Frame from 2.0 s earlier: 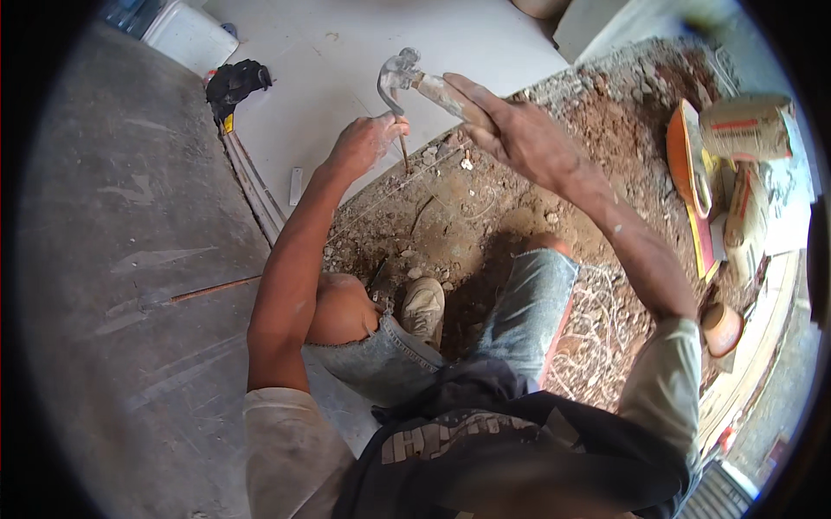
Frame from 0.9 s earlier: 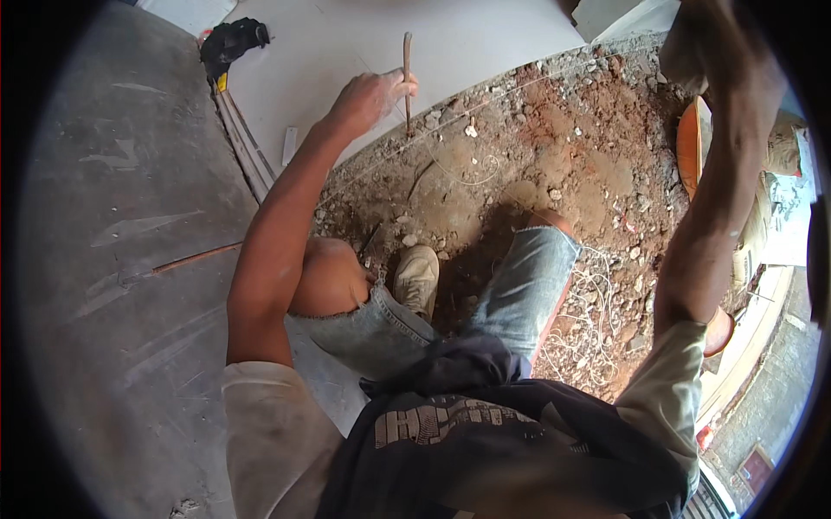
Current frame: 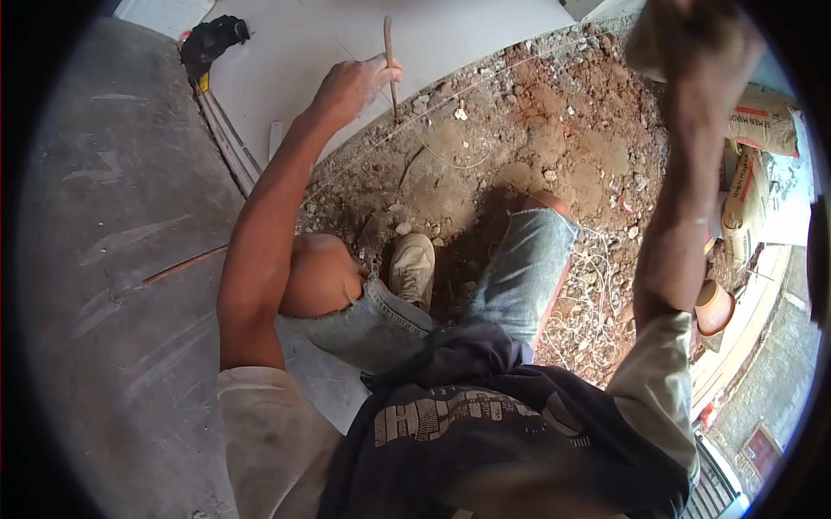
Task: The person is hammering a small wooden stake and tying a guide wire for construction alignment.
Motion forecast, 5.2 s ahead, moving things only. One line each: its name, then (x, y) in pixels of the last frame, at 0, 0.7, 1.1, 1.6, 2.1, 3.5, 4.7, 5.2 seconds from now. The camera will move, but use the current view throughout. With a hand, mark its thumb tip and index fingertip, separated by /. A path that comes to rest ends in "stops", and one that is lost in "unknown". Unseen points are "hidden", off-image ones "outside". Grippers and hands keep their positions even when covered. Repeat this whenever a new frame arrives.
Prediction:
claw hammer with wooden handle: (660, 39) (615, 188) (608, 209) stops
white guide string: (591, 296) (591, 296) (591, 296) (488, 149) (501, 147) (456, 35) (507, 148) (469, 222)
left hand: (397, 72)/(394, 71) (399, 76)/(393, 72) (396, 77)/(399, 70) (372, 83)/(389, 78) (358, 133)/(354, 126) (379, 111)/(381, 113) (386, 126)/(381, 122) (401, 147)/(408, 147)
right hand: outside (604, 188)/(630, 174) (415, 139)/(418, 131) (434, 170)/(431, 159) (440, 171)/(427, 162) outside (560, 193)/(561, 197) (506, 276)/(504, 270)

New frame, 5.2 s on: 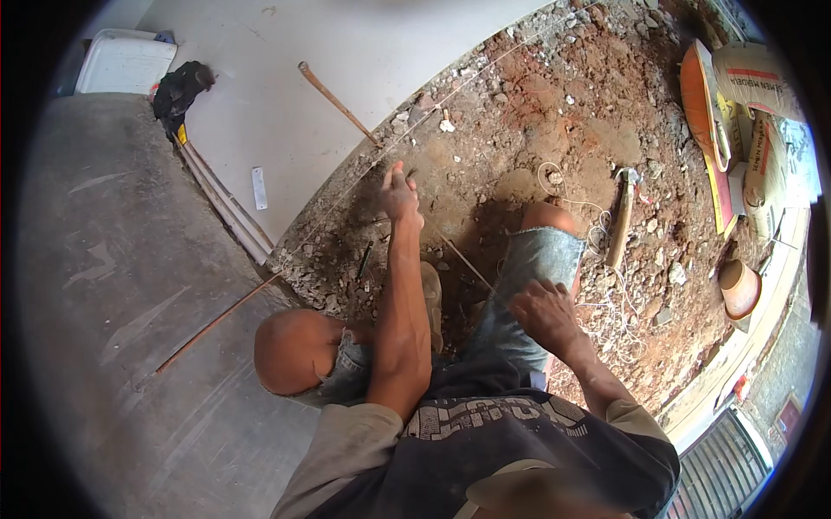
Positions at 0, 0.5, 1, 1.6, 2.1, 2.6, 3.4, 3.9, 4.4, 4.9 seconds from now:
white guide string: (465, 259) (493, 262) (551, 188) (497, 133) (501, 143) (498, 156) (505, 171) (493, 176) (508, 168) (510, 150)
left hand: (391, 169)/(399, 166) (403, 207)/(402, 197) (388, 181)/(392, 172) (337, 118)/(342, 126) (403, 116)/(398, 118) (413, 125)/(406, 126) (374, 141)/(389, 133) (356, 159)/(361, 148) (374, 153)/(375, 145) (372, 152)/(372, 143)
right hand: (515, 302)/(512, 294) (392, 183)/(390, 173) (400, 211)/(396, 204) (487, 15)/(476, 14) (585, 174)/(579, 181) (424, 144)/(426, 120) (430, 151)/(427, 146) (430, 202)/(416, 183) (437, 122)/(444, 134) (435, 129)/(442, 135)

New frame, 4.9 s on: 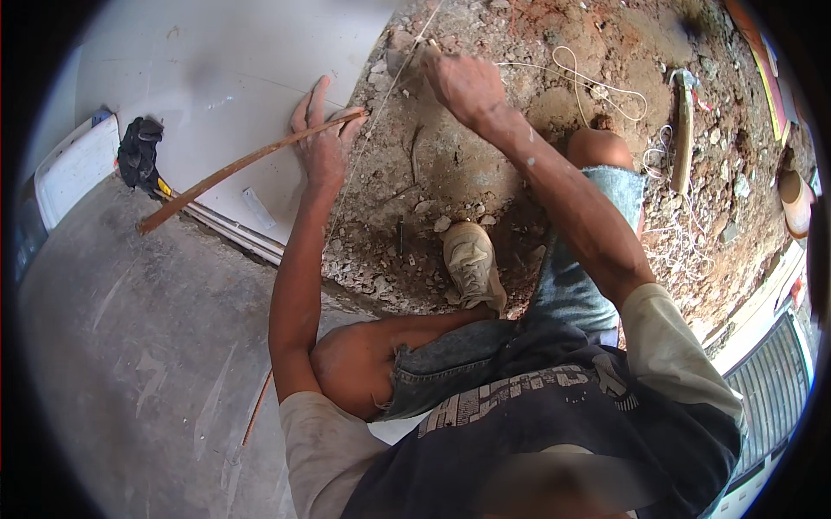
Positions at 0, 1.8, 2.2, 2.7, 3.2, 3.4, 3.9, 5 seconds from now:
claw hammer with wooden handle: (683, 130) (683, 130) (683, 130) (683, 130) (683, 130) (683, 130) (683, 130) (711, 432)
white guide string: (532, 66) (533, 153) (458, 141) (592, 83) (507, 138) (470, 165) (515, 184) (692, 251)
thin dark metal rod: (229, 221) (229, 221) (226, 221) (217, 214) (225, 182) (203, 214) (230, 230) (230, 230)
left hand: (362, 120)/(357, 109) (337, 132)/(336, 112) (284, 247)/(280, 245) (276, 220)/(269, 220) (282, 196)/(259, 192) (266, 195)/(255, 187) (442, 102)/(443, 91) (581, 216)/(560, 196)
right hand: (428, 66)/(439, 69) (476, 158)/(468, 154) (487, 158)/(483, 155) (490, 161)/(487, 154) (504, 179)/(501, 173) (506, 188)/(502, 183) (596, 218)/(595, 219) (704, 449)/(709, 436)

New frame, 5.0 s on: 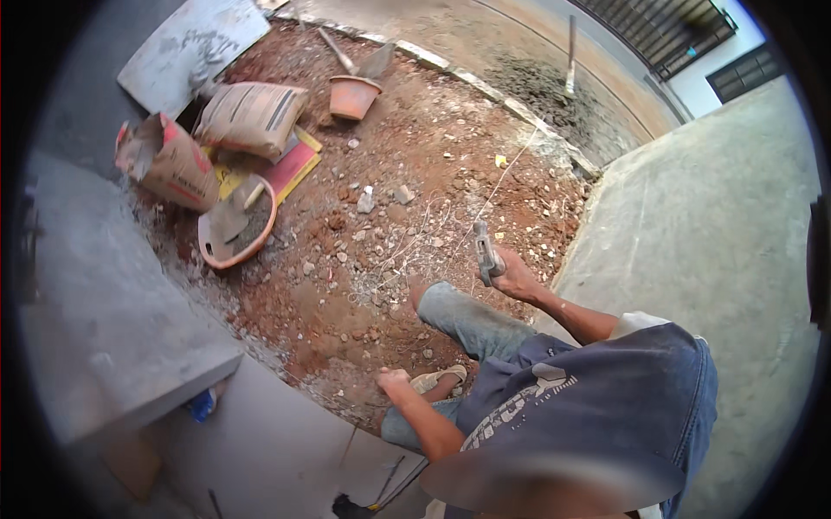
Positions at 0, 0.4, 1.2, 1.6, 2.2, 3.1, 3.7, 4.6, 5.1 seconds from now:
claw hammer with wooden handle: (486, 253) (583, 246) (624, 261) (676, 160) (694, 127) (659, 131) (682, 178) (677, 138) (676, 147)
white guide string: (405, 266) (412, 272) (472, 187) (483, 165) hidden hidden (565, 114) (609, 77) (625, 76)
left hand: (371, 381)/(371, 381) (350, 353)/(340, 365) (376, 213)/(380, 207) (409, 122)/(421, 117) (454, 77)/(453, 77) (532, 75)/(524, 75) (551, 84)/(540, 85) (587, 48)/(581, 46) (595, 36)/(588, 36)
right hand: (484, 277)/(485, 260) (574, 259)/(579, 247) (615, 273)/(622, 272) (674, 164)/(677, 168) (687, 122)/(690, 127) (654, 130)/(656, 133) (678, 176)/(680, 181) (674, 135)/(676, 141) (678, 146)/(681, 147)

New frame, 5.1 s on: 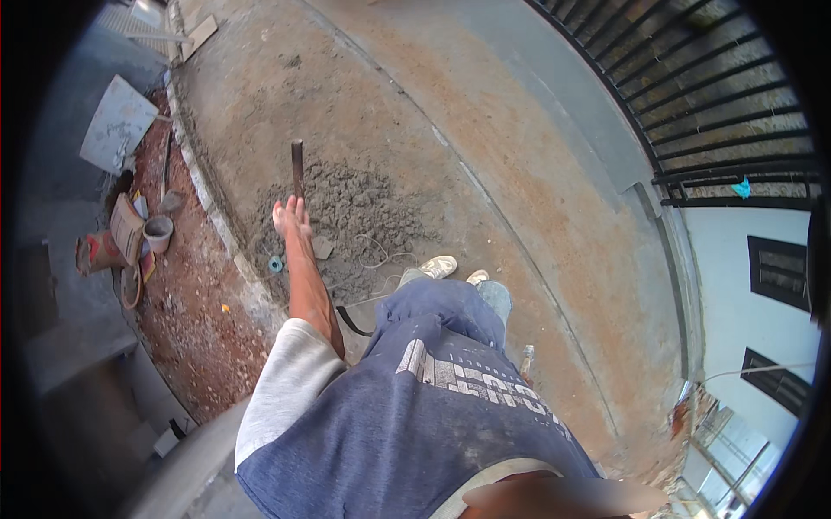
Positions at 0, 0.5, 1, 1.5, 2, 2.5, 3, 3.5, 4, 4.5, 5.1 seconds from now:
claw hammer with wooden handle: (527, 362) (598, 249) (538, 160) (506, 105) (433, 100) (490, 103) (497, 100) (468, 114) (498, 74) (451, 55) (319, 83)
white guide string: (377, 257) (373, 286) (324, 308) (410, 275) (320, 313) (345, 257) (397, 434) (489, 359) (449, 306) (485, 413) (587, 433)
left hand: (279, 206)/(278, 199) (278, 252)/(278, 242) (310, 276)/(308, 267) (330, 279)/(325, 273) (334, 259)/(329, 254) (381, 192)/(378, 185) (479, 372)/(454, 371) (615, 315)/(597, 309) (584, 255)/(569, 246) (619, 286)/(593, 289) (703, 284)/(673, 322)
right hand: (528, 364)/(535, 366) (601, 268)/(609, 258) (547, 175)/(550, 167) (524, 108)/(518, 98) (454, 98)/(444, 88) (510, 105)/(502, 96) (516, 97)/(508, 90) (492, 113)/(481, 107) (524, 74)/(522, 67) (466, 51)/(465, 45) (323, 73)/(323, 70)

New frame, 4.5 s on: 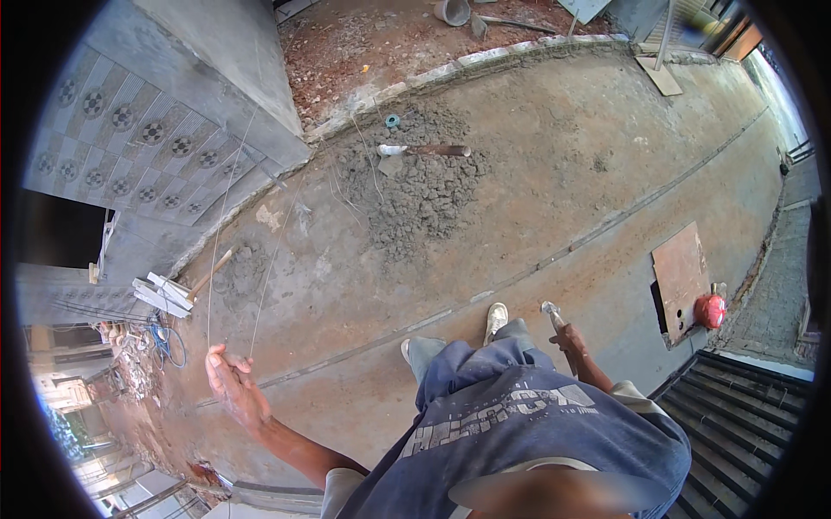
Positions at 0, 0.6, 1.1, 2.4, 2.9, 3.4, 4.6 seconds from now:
claw hammer with wooden handle: (558, 324) (558, 186) (565, 146) (532, 108) (532, 108) (532, 108) hidden
white guide string: (212, 272) (164, 329) (217, 312) (377, 195) (352, 170) (351, 142) (363, 96)
green string spool: (392, 122) (392, 122) (392, 122) (391, 120) (399, 98) (374, 69) (361, 109)
left hand: (210, 358)/(220, 345) (161, 376)/(156, 351) (193, 377)/(192, 375) (397, 305)/(402, 324) (382, 300)/(380, 320) (400, 83)/(383, 102) (343, 153)/(340, 129)
right hand: (551, 341)/(559, 341) (558, 189)/(563, 190) (554, 133)/(564, 129) (408, 130)/(398, 124) (424, 100)/(430, 105) (415, 108)/(417, 115) outside

